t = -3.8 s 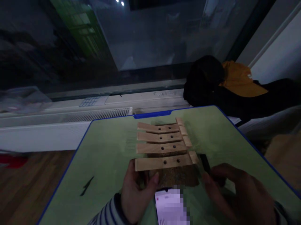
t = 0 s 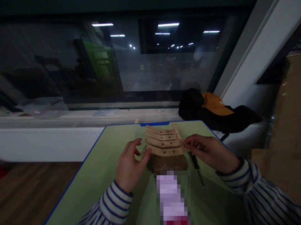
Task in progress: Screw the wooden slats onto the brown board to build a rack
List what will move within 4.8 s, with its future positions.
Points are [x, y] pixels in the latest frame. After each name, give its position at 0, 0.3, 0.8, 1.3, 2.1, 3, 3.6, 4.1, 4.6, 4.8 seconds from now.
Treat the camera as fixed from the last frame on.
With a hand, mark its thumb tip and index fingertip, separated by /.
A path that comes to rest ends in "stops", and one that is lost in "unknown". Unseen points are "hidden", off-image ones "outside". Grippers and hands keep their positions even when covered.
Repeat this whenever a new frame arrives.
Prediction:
left hand: [148, 150]/[142, 140] [149, 153]/[143, 143] [148, 156]/[144, 145] [148, 156]/[146, 147] stops
right hand: [186, 145]/[183, 144] [185, 143]/[179, 142] [177, 143]/[172, 145] [175, 146]/[175, 149] [179, 146]/[175, 151] stops

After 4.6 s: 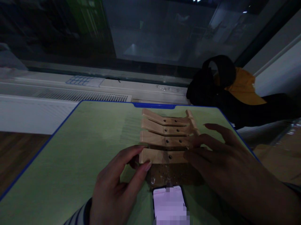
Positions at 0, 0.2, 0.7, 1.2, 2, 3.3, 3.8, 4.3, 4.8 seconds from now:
right hand: [198, 153]/[187, 159] [200, 153]/[188, 160] [201, 152]/[187, 159] [198, 154]/[187, 160] [203, 156]/[188, 158] [197, 157]/[185, 157] [196, 157]/[186, 157] [196, 159]/[187, 157] [197, 159]/[185, 155]

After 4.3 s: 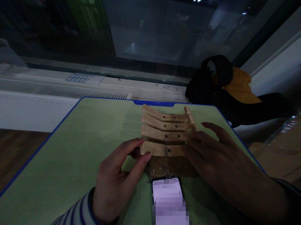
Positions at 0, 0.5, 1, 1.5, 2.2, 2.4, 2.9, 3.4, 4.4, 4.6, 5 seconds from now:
left hand: [145, 155]/[144, 143] [145, 155]/[144, 143] [146, 156]/[144, 142] [146, 155]/[145, 142] [144, 156]/[141, 138] [138, 158]/[132, 142] [177, 163]/[180, 157] [176, 152]/[179, 154] [180, 149]/[186, 147] [178, 149]/[184, 142] [180, 150]/[184, 149]
right hand: [193, 152]/[184, 151] [194, 152]/[183, 149] [194, 152]/[183, 152] [197, 154]/[184, 153] [216, 158]/[207, 142] [212, 161]/[210, 140] [202, 159]/[200, 137] [201, 157]/[195, 137] [199, 156]/[193, 136] stops

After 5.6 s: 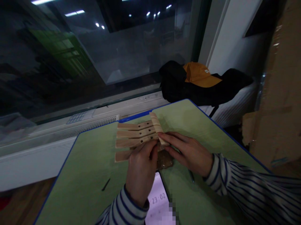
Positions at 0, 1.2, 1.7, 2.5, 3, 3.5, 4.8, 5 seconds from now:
left hand: [155, 147]/[160, 143] [155, 149]/[158, 151] [153, 150]/[158, 152] [155, 148]/[158, 142] [128, 157]/[125, 148] [125, 157]/[116, 148] [126, 159]/[120, 151] [126, 159]/[121, 151]
right hand: [168, 148]/[158, 134] [168, 148]/[157, 134] [168, 148]/[158, 135] [168, 148]/[158, 134] [168, 148]/[158, 134] [170, 148]/[159, 133] [158, 146]/[158, 143] [159, 146]/[160, 145]

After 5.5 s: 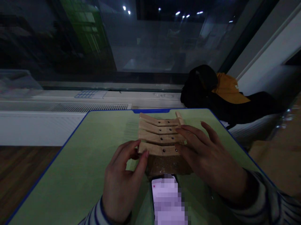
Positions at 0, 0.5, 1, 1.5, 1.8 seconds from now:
left hand: [145, 153]/[141, 142] [145, 154]/[140, 143] [141, 153]/[135, 141] [166, 179]/[173, 169] [174, 174]/[177, 162]
right hand: [181, 153]/[178, 149] [182, 153]/[178, 147] [221, 153]/[220, 150] [201, 160]/[202, 155] [196, 158]/[197, 151]

